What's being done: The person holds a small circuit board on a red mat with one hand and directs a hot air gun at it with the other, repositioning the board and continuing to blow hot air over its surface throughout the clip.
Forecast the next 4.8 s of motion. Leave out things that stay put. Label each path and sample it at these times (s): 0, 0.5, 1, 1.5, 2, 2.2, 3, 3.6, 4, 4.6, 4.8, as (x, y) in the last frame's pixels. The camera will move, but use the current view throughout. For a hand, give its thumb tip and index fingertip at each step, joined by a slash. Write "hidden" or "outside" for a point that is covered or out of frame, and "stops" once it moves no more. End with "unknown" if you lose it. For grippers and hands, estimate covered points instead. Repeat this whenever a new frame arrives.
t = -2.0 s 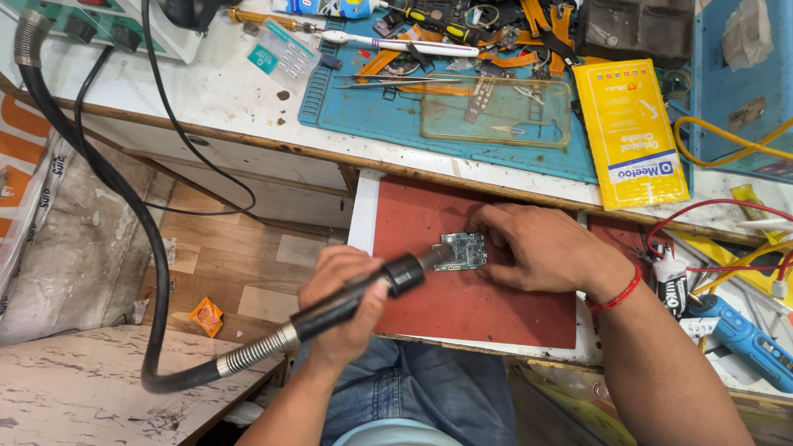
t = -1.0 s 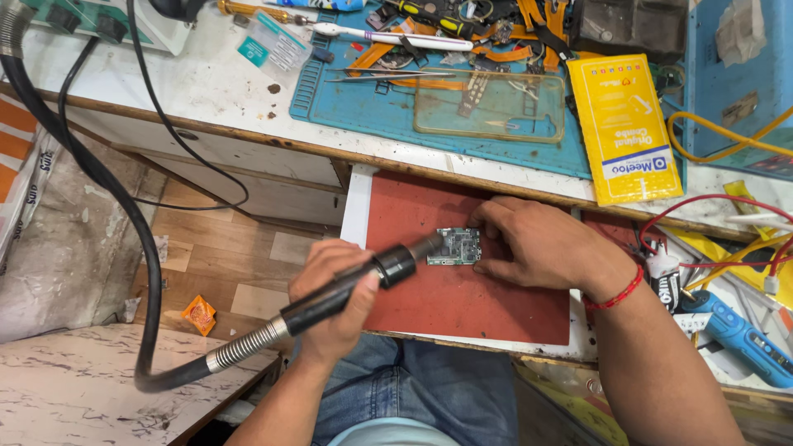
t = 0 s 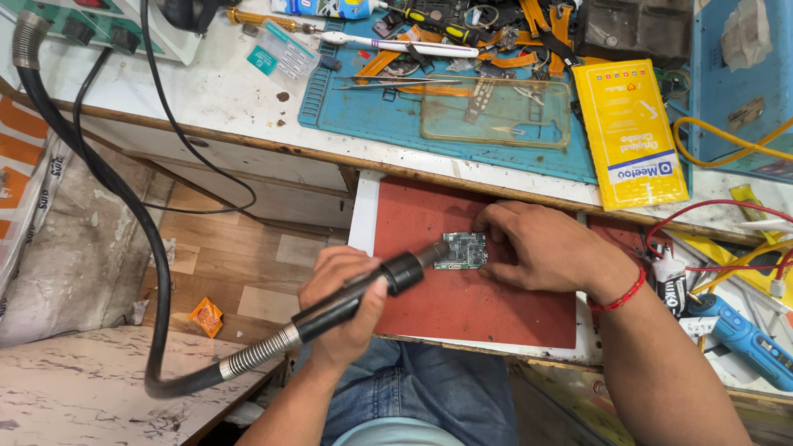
black hot air gun with hose: (349, 301) (348, 298) (358, 313) (362, 316) (364, 316) (354, 304) (362, 316) (352, 306) (358, 314) (350, 312) (356, 316)
left hand: (384, 282)/(379, 268) (384, 279)/(376, 263) (396, 297)/(387, 278) (401, 305)/(392, 282) (403, 304)/(394, 285) (397, 295)/(388, 273) (401, 307)/(394, 286) (388, 289)/(380, 269) (396, 302)/(387, 279) (387, 294)/(381, 275) (393, 302)/(384, 281)

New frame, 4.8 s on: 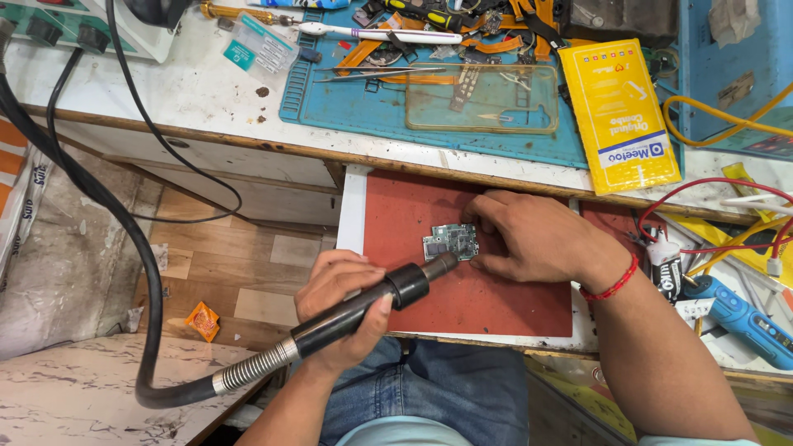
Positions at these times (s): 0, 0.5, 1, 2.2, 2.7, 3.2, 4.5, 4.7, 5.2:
black hot air gun with hose: (351, 313) (354, 313) (351, 308) (345, 302) (344, 302) (361, 314) (341, 297) stops
left hand: (387, 298)/(378, 277) (390, 301)/(381, 278) (389, 293)/(379, 275) (383, 287)/(372, 267) (381, 285)/(372, 265) (400, 303)/(390, 278) (376, 278)/(366, 261) (383, 281)/(372, 261) (381, 279)/(376, 255)

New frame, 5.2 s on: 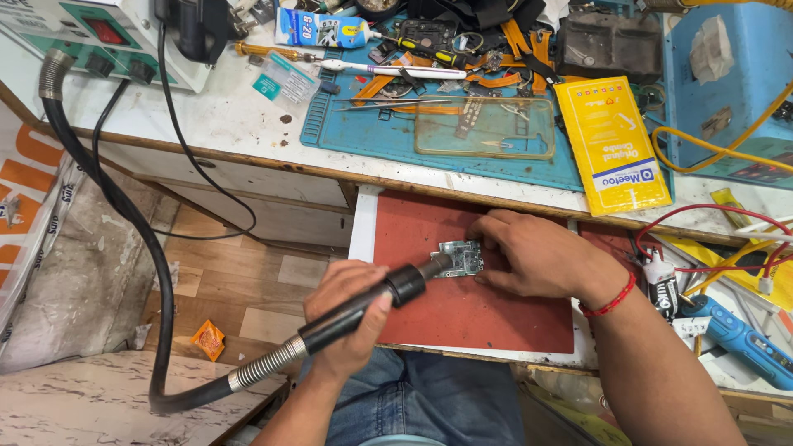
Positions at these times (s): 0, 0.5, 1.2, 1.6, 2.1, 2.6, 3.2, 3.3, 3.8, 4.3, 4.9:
black hot air gun with hose: (354, 313) (353, 308) (360, 321) (354, 315) (351, 315) (349, 316) (363, 331) (350, 315) (355, 319) (355, 322) (351, 310)
left hand: (388, 295)/(383, 272) (388, 292)/(381, 271) (396, 310)/(387, 284) (390, 304)/(383, 281) (387, 301)/(378, 278) (389, 300)/(379, 279) (402, 320)/(393, 297) (386, 298)/(375, 275) (392, 304)/(382, 283) (394, 307)/(386, 288) (387, 297)/(377, 277)

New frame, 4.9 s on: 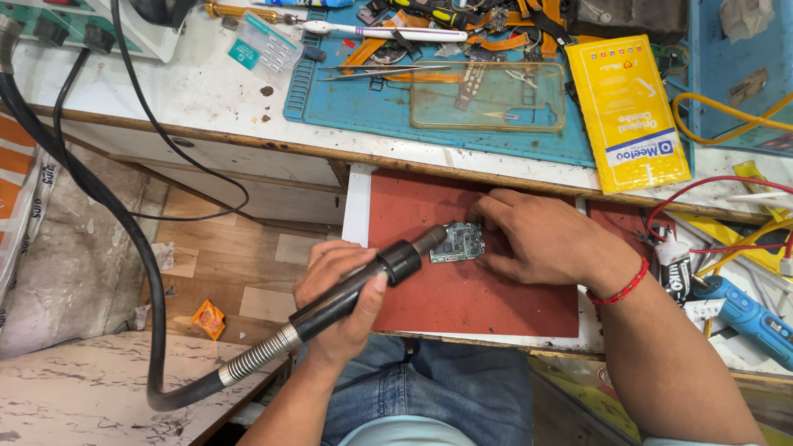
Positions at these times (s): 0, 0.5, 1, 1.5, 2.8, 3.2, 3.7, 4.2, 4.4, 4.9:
black hot air gun with hose: (347, 294) (344, 295) (346, 295) (347, 301) (350, 290) (363, 307) (361, 307) (363, 311) (357, 304) (346, 306)
left hand: (384, 280)/(373, 259) (380, 277)/(368, 256) (384, 277)/(371, 256) (383, 283)/(374, 263) (388, 276)/(375, 254) (403, 296)/(391, 271) (401, 298)/(387, 271) (402, 303)/(392, 278) (399, 295)/(387, 268) (382, 289)/(373, 270)

